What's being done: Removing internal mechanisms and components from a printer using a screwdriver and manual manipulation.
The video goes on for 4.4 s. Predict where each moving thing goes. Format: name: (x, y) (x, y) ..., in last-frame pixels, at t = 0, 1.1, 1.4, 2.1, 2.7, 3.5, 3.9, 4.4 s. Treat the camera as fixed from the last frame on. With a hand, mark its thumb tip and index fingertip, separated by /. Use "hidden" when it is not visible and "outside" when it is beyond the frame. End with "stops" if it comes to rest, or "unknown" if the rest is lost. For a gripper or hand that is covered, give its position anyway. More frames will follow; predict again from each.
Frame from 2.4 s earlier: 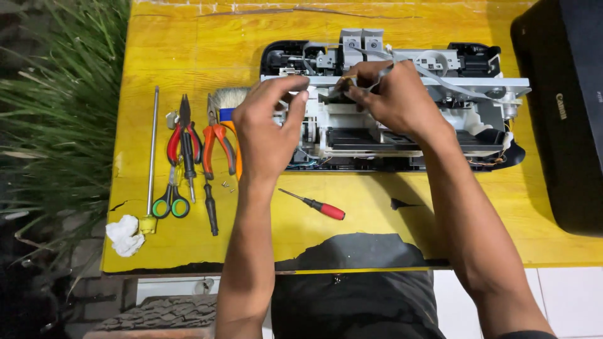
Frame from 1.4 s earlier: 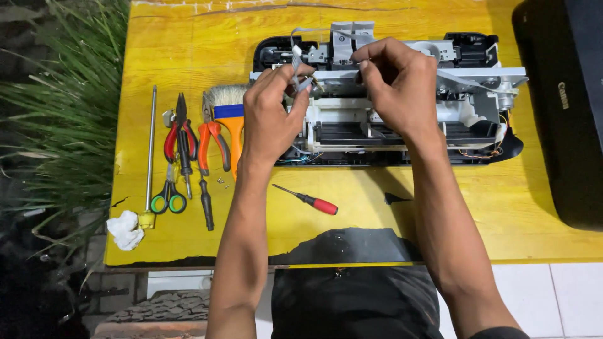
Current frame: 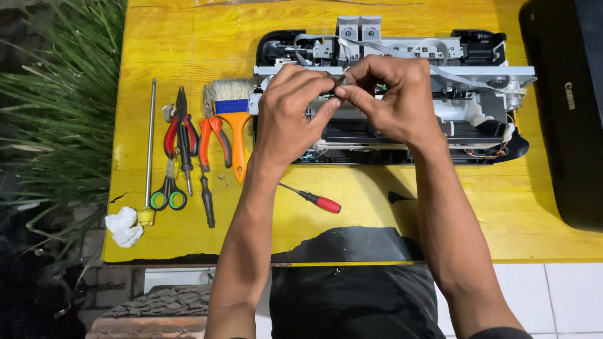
grey ribbon cable with small green sensor board: (340, 81) (322, 82) (322, 82) (332, 84) (332, 84) (303, 117) (297, 133) (291, 135)
left hand: (341, 99)/(333, 86) (327, 86)/(316, 89) (322, 85)/(318, 83) (330, 89)/(326, 83) (333, 88)/(325, 87) (288, 119)/(287, 113) (275, 160)/(274, 154) (269, 165)/(271, 164)
right hand: (334, 87)/(344, 88) (327, 97)/(335, 94) (326, 96)/(332, 97) (324, 96)/(341, 97) (325, 103)/(341, 103) (318, 123)/(321, 116) (322, 99)/(316, 91) (326, 94)/(323, 91)

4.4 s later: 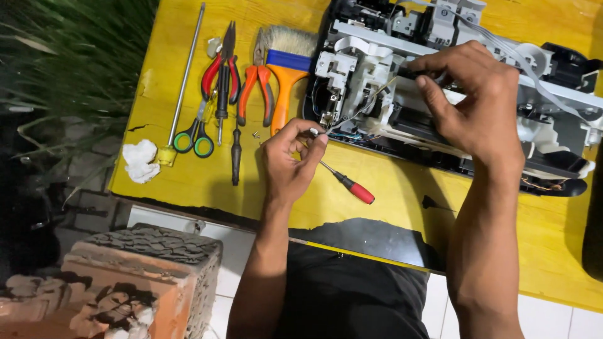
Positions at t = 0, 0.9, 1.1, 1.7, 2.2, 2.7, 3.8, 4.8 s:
grey ribbon cable with small green sensor board: (358, 110) (357, 109) (356, 111) (352, 107) (353, 108) (344, 105) (341, 110) (340, 110)
left hand: (324, 136)/(324, 136) (316, 155)/(329, 134) (324, 139)/(331, 135) (335, 141)/(333, 127) (336, 144)/(334, 128) (329, 139)/(327, 124) (327, 137)/(320, 122) (327, 144)/(317, 124)
right hand: (416, 74)/(412, 69) (388, 98)/(390, 84) (386, 94)/(391, 83) (377, 96)/(391, 82) (378, 94)/(390, 84) (368, 90)/(381, 85) (383, 102)/(363, 94) (372, 105)/(363, 96)

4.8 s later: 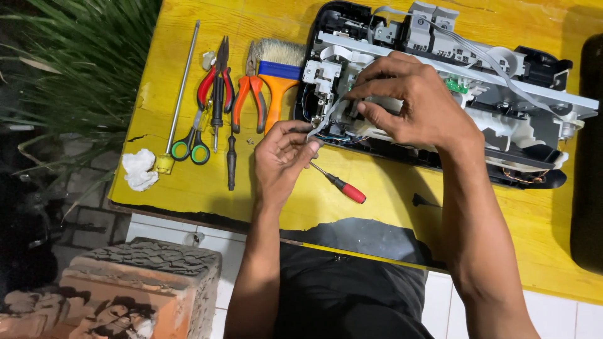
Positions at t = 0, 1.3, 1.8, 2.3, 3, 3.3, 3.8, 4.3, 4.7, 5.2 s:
left hand: (318, 146)/(309, 128) (319, 149)/(316, 141) (309, 133)/(305, 132) (309, 128)/(304, 127) (315, 131)/(308, 125) (315, 130)/(308, 128) (300, 129)/(293, 110) (292, 142)/(294, 117) (308, 133)/(307, 122) (294, 129)/(305, 112)

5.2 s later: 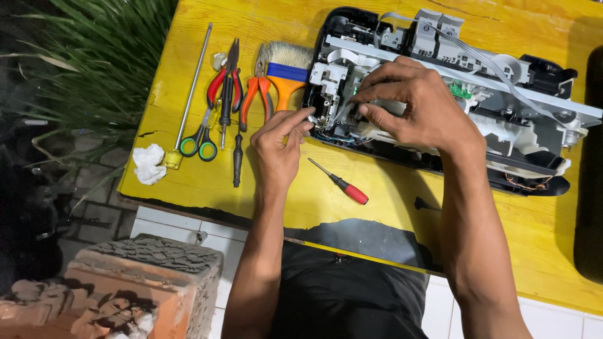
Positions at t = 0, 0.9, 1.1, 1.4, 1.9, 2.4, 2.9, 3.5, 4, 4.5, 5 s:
left hand: (299, 127)/(310, 110) (309, 123)/(308, 113) (306, 127)/(309, 123) (309, 136)/(312, 136) (314, 130)/(312, 127) (313, 136)/(313, 132) (322, 143)/(318, 144) (321, 144)/(325, 135) (312, 141)/(321, 131) (316, 142)/(316, 125) (318, 140)/(319, 132)
right hand: (360, 109)/(355, 104) (359, 109)/(355, 102) (359, 110)/(354, 102) (359, 110)/(355, 103) (390, 61)/(379, 64) (392, 89)/(363, 84) (386, 95)/(357, 88) (387, 94)/(358, 87) (383, 95)/(355, 92) (360, 104)/(353, 96) (361, 104)/(354, 96)

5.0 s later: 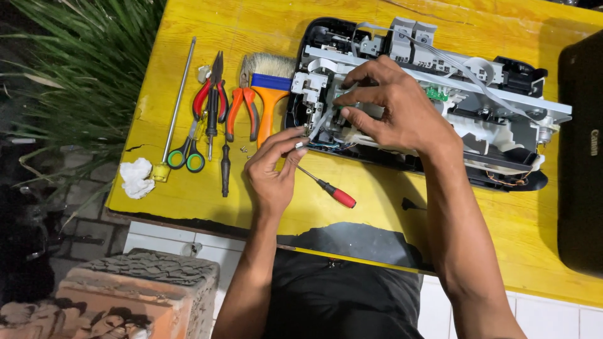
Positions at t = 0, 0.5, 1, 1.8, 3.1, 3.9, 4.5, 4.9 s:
left hand: (304, 148)/(305, 140) (305, 145)/(306, 140) (299, 137)/(300, 133) (304, 141)/(300, 133) (304, 130)/(293, 122) (299, 131)/(296, 120) stops
right hand: (343, 112)/(336, 104) (344, 113)/(339, 105) (348, 109)/(338, 102) (340, 125)/(328, 109) stops

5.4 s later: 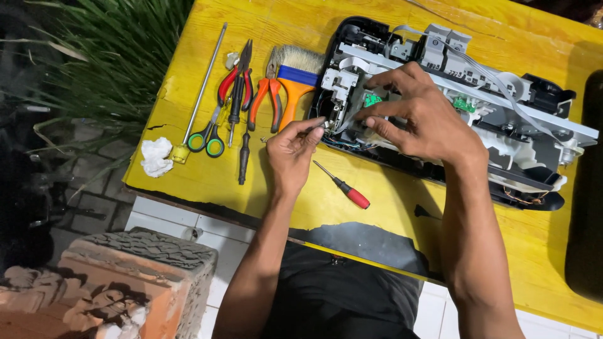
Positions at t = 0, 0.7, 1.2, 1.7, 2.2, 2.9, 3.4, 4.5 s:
grey ribbon cable with small green sensor board: (347, 121) (339, 121) (337, 130) (345, 125) (347, 125) (343, 127) (342, 126) (350, 119)
left hand: (323, 132)/(320, 121) (317, 133)/(316, 117) (321, 142)/(324, 132) (325, 141)/(329, 137) (329, 147)/(334, 146) (325, 140)/(325, 135) (326, 143)/(326, 138) (316, 133)/(319, 124)
right hand: (366, 126)/(355, 120) (348, 123)/(347, 111) (341, 135)/(339, 124) (347, 131)/(352, 138) (350, 131)/(357, 141) (345, 130)/(359, 138) (342, 132)/(356, 137) (380, 111)/(378, 108)

